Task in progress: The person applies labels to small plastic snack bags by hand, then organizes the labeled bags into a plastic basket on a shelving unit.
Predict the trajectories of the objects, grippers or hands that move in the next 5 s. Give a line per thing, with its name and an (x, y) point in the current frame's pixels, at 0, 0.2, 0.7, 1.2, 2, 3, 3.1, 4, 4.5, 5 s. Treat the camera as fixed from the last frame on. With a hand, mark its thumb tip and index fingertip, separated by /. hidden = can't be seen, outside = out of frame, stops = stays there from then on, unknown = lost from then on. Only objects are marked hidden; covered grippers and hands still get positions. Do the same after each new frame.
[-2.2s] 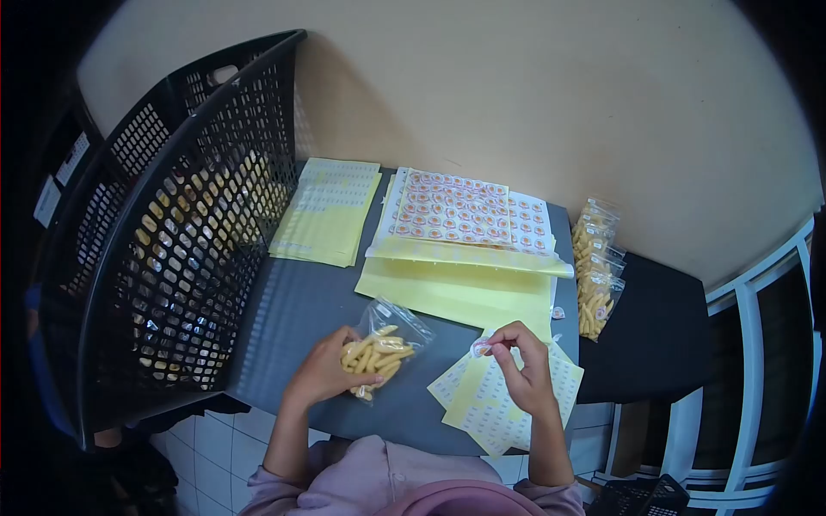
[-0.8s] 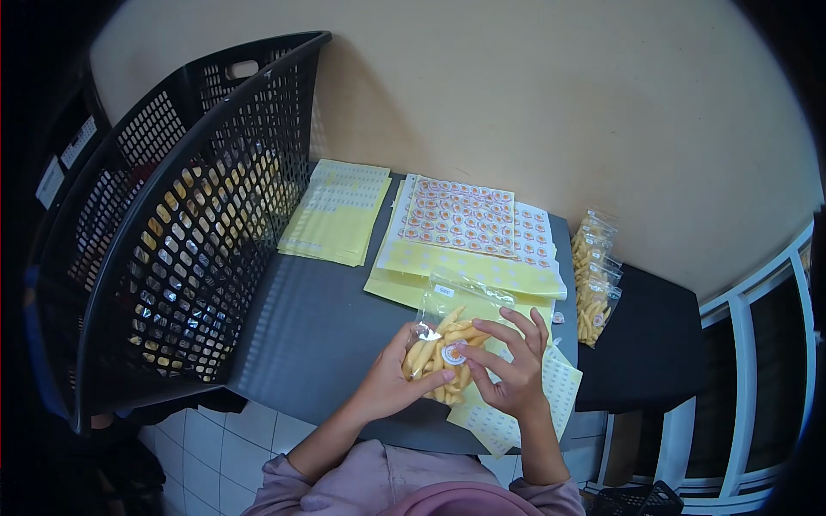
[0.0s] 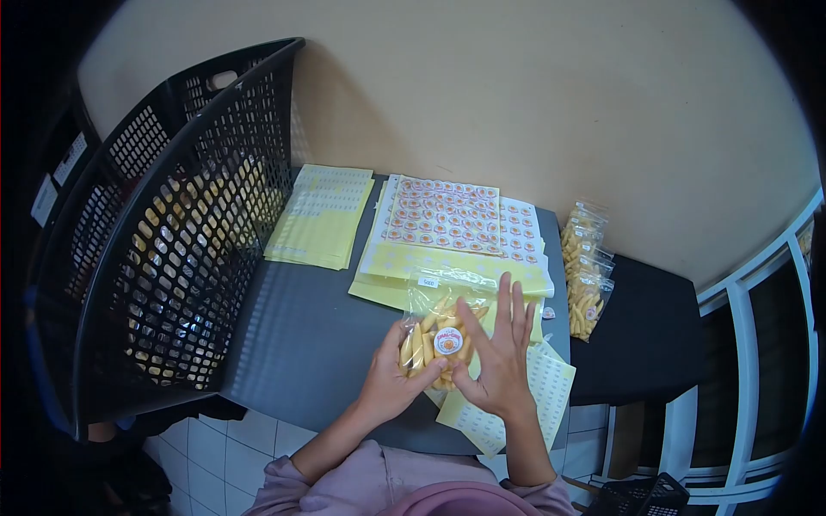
clear bag of yellow snack sticks: (441, 335) (455, 339) (525, 350) (590, 329) stops
round logo sticker: (448, 341) (460, 346) (523, 367) (590, 336) hidden hidden hidden hidden (594, 328) (594, 328)
clear bag of yellow snack sticks: hidden hidden hidden hidden hidden (146, 213) (149, 212) hidden (499, 288) (512, 302)
left hand: (444, 361)/(427, 326) (453, 364)/(439, 328) (500, 365)/(492, 331) (414, 362)/(408, 333) outside/(148, 513) (138, 219)/(142, 216) (140, 229)/(145, 225) (104, 114)/(99, 95) (413, 382)/(414, 324) (540, 282)/(520, 192)
right hand: (457, 359)/(457, 303) (464, 370)/(482, 305) (514, 379)/(521, 355) (585, 342)/(588, 328) (598, 266)/(620, 240) (75, 305)/(87, 292) (75, 303)/(87, 290) (103, 299)/(91, 241) (566, 297)/(552, 279) (557, 280)/(563, 266)

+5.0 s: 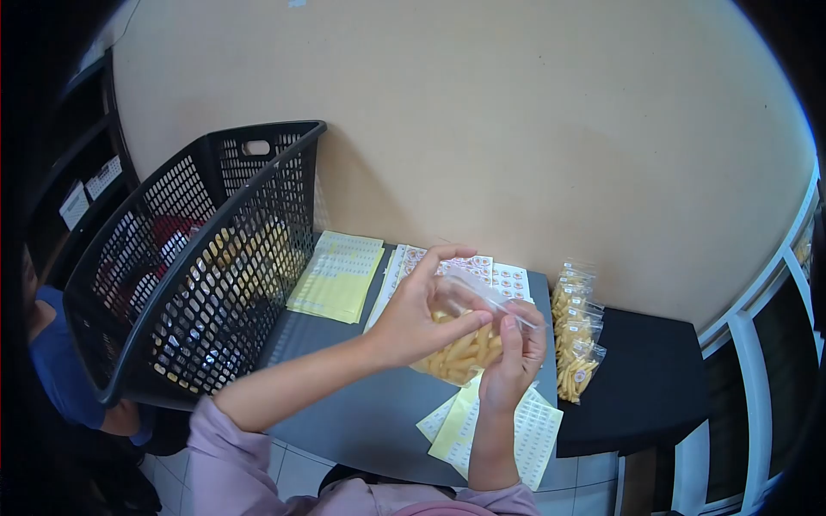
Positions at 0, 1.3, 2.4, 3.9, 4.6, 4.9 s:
clear bag of yellow snack sticks: (467, 335) (415, 355) (426, 340) (404, 411) stops
left hand: (487, 320)/(474, 258) (416, 324)/(390, 283) (398, 312)/(397, 278) (400, 275)/(401, 264) (451, 307)/(460, 303) (458, 306)/(463, 300)
right hand: (503, 319)/(508, 309) (422, 325)/(430, 321) (448, 312)/(442, 309) (413, 354)/(423, 340) (474, 314)/(471, 303) (480, 314)/(475, 297)

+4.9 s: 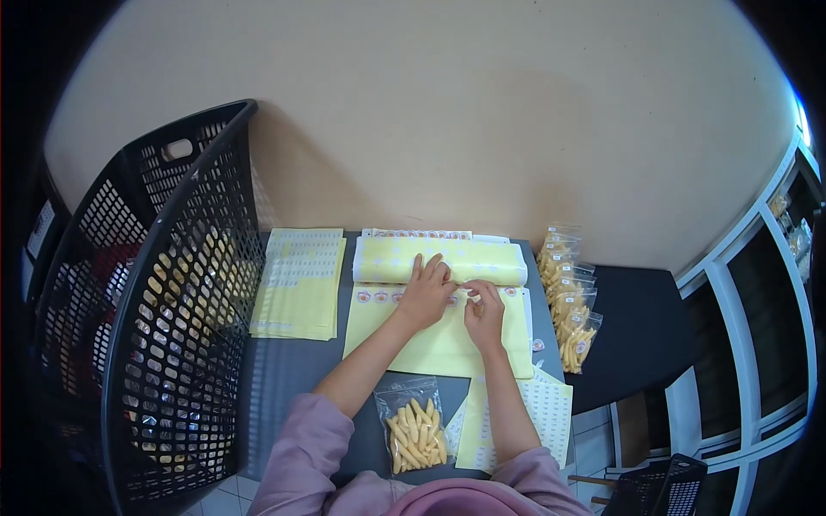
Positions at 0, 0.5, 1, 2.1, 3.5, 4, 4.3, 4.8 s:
large yellow-backed logo sticker sheets: (440, 259) (438, 261) (438, 260) (437, 263) (437, 287) stops
round logo sticker: hidden (454, 301) (454, 300) (456, 303) (414, 432) (412, 430) (411, 429) hidden
left hand: (445, 296)/(450, 288) (446, 295)/(445, 289) (448, 319)/(445, 288) (450, 328)/(442, 287) (410, 458)/(401, 440) (408, 455)/(415, 441) (405, 457)/(414, 445) (404, 455)/(425, 429)
right hand: (473, 302)/(466, 285) (473, 303)/(473, 278) (453, 304)/(456, 296) (457, 310)/(458, 306) (423, 432)/(427, 426) (416, 424)/(428, 401) (424, 413)/(437, 387) (498, 373)/(503, 361)

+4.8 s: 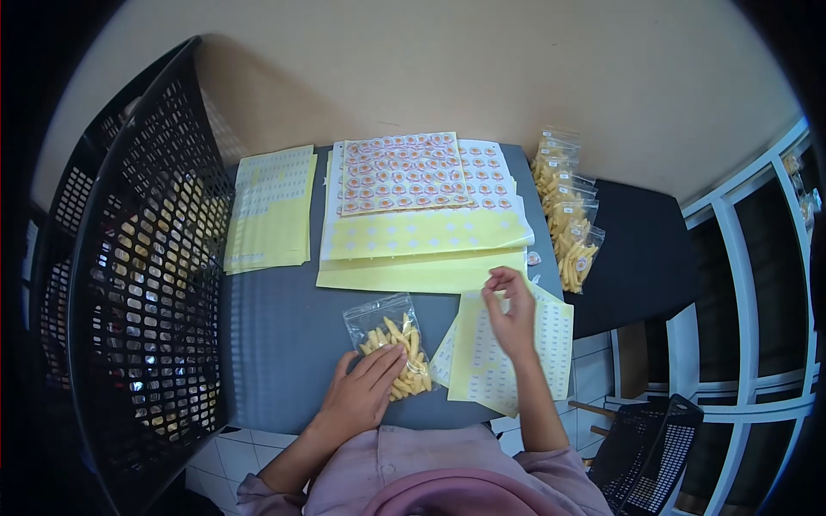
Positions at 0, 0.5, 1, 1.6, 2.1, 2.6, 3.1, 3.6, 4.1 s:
left hand: (385, 388)/(405, 357) (403, 392)/(407, 361) (417, 385)/(407, 356) (473, 344)/(457, 308) (478, 320)/(465, 286) (485, 322)/(477, 293) (484, 321)/(481, 295) (490, 321)/(479, 287) (492, 325)/(474, 284)
right hand: (487, 290)/(492, 276) (537, 272)/(542, 256) (525, 276)/(526, 261) (512, 316)/(513, 295) (507, 326)/(512, 308) (505, 322)/(506, 313) stops

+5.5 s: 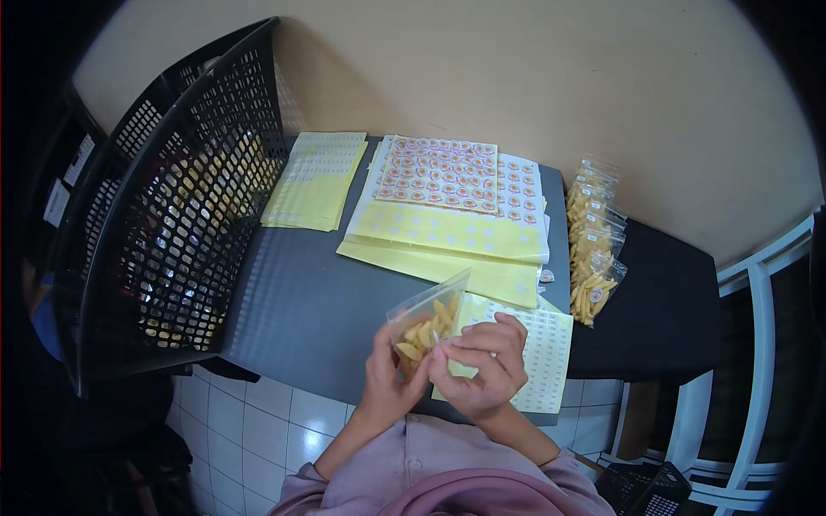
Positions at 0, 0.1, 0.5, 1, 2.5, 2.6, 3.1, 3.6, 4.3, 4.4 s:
clear bag of yellow snack sticks: (427, 325) (434, 322) (447, 314) (465, 315) (593, 293) (591, 298) (586, 307) stops
small white label: (439, 342) (429, 344) (424, 332) hidden (592, 269) (591, 273) (592, 276) hidden hidden hidden
small black plastic basket: hidden hidden hidden hidden hidden hidden (668, 505) outside outside outside
left hand: (435, 354)/(404, 310) (439, 353)/(411, 321) (443, 357)/(421, 320) (461, 362)/(438, 322) (475, 385)/(473, 358) (474, 385)/(470, 359) (471, 388)/(469, 365) (469, 391)/(471, 370) (633, 427)/(643, 403) (624, 368)/(620, 344)
right hand: (435, 347)/(445, 350) (425, 349)/(433, 354) (423, 340)/(429, 344) (432, 347)/(441, 329) (586, 316)/(614, 294) (585, 320)/(613, 298) (648, 379)/(671, 375) outside outside outside

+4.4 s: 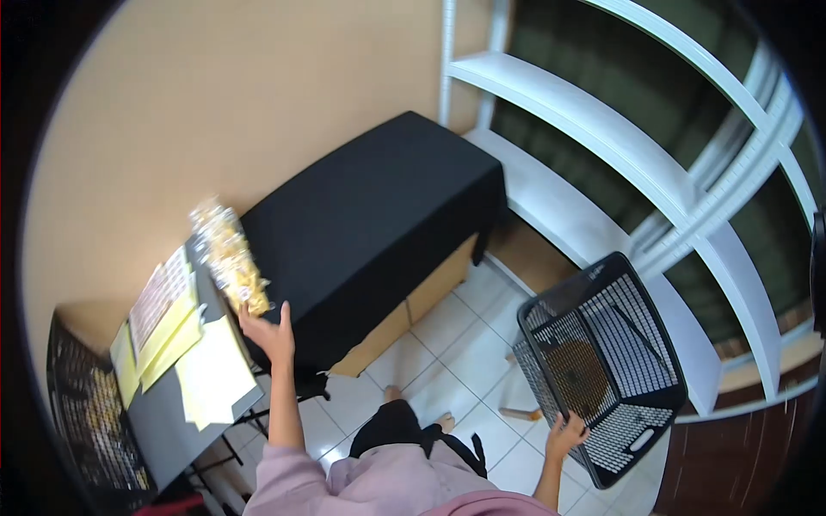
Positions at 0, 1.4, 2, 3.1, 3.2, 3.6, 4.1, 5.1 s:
clear bag of yellow snack sticks: (241, 277) (512, 283) (573, 351) (535, 337) (535, 337) hidden hidden hidden
clear bag of yellow snack sticks: (249, 295) (501, 279) (570, 347) (535, 337) (535, 337) hidden hidden hidden
small black plastic basket: (599, 368) (572, 313) stops
bunch of labeled snack bags: (231, 258) (231, 258) (224, 253) (554, 271) (584, 312) (552, 349) (533, 331) (533, 331)
bunch of labeled snack bags: (221, 235) (221, 235) (221, 235) (221, 235) (221, 235) (257, 237) (225, 238) (557, 279)
left hand: (284, 307)/(244, 303) (354, 258)/(289, 221) (241, 258)/(202, 269) (390, 238)/(339, 199) (312, 219)/(269, 208) (269, 246)/(233, 236) (238, 239)/(210, 245) (351, 205)/(301, 191)
right hand: (559, 414)/(569, 413) (498, 293)/(517, 284) (576, 355)/(583, 357) (553, 281)/(565, 282) (588, 314)/(594, 321) (582, 342)/(606, 353) (575, 325)/(599, 326) (543, 291)/(568, 276)

